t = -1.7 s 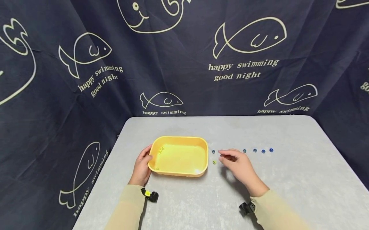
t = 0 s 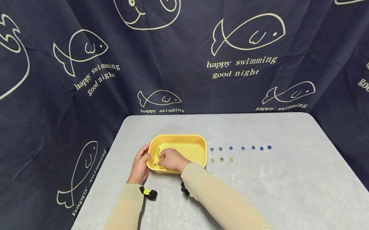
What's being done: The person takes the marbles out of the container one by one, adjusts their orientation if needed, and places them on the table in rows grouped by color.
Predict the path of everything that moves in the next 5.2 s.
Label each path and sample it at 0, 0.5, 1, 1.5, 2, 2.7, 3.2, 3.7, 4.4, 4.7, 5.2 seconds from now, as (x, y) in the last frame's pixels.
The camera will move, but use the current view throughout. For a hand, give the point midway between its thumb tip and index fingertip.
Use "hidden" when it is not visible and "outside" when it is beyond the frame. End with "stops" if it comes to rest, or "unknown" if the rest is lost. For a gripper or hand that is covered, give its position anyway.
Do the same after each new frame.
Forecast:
yellow-green glass marble: hidden hidden hidden (156, 163) (164, 162) (182, 156) (209, 151) (241, 146) (242, 152) (242, 156) (243, 159)
right hand: (161, 163) (159, 167) (158, 168) (159, 166) (167, 164) (185, 157) (213, 152) (245, 147) (247, 153) (246, 157) (247, 159)

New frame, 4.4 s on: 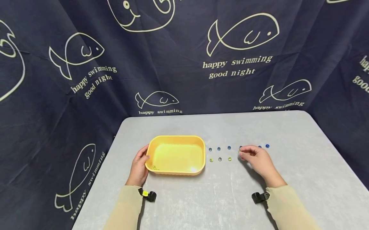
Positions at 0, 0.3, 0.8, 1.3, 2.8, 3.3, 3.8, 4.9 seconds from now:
yellow-green glass marble: (240, 151) (240, 156) (241, 158) stops
right hand: (244, 152) (244, 156) (244, 159) (244, 160) (198, 154) (170, 158) (158, 159) (157, 169)

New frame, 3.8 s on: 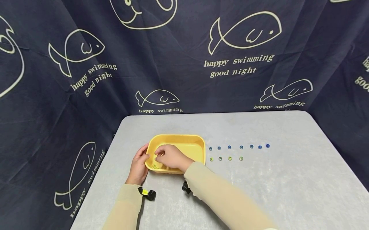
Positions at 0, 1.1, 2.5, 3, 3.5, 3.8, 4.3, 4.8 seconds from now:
yellow-green glass marble: hidden hidden (155, 162) (160, 162) (174, 166) (188, 164) (212, 158) (239, 157)
right hand: (158, 158) (157, 168) (159, 164) (163, 162) (177, 167) (190, 166) (216, 160) (242, 157)

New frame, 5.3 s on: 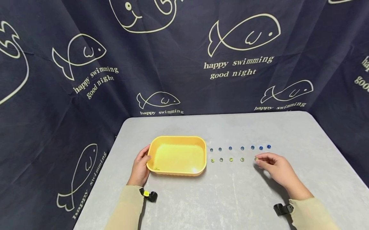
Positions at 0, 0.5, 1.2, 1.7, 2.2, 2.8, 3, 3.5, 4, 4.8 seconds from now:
right hand: (260, 160) (258, 158) (257, 159) (256, 160) (258, 153) (219, 153) (206, 155) (178, 158) (167, 159) (161, 167)

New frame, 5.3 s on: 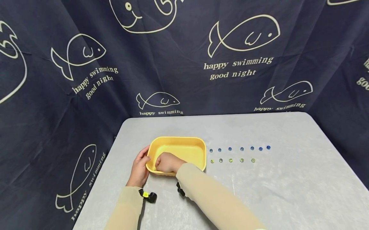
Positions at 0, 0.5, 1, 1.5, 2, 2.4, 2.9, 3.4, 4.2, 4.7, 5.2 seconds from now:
yellow-green glass marble: hidden hidden hidden (154, 167) (158, 165) (165, 163) (188, 157) (220, 156) (264, 155) (267, 158) (264, 158)
right hand: (160, 171) (159, 171) (158, 171) (157, 169) (160, 166) (168, 164) (191, 158) (224, 157) (268, 157) (270, 158) (267, 159)

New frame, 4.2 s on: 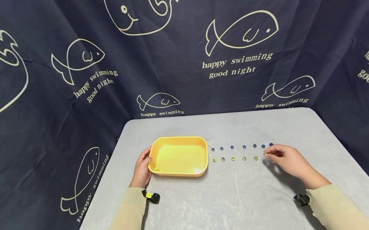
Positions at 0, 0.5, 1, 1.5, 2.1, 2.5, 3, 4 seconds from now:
right hand: (270, 155) (272, 156) (269, 157) (269, 158) (270, 152) (259, 151) (234, 155) (188, 161)

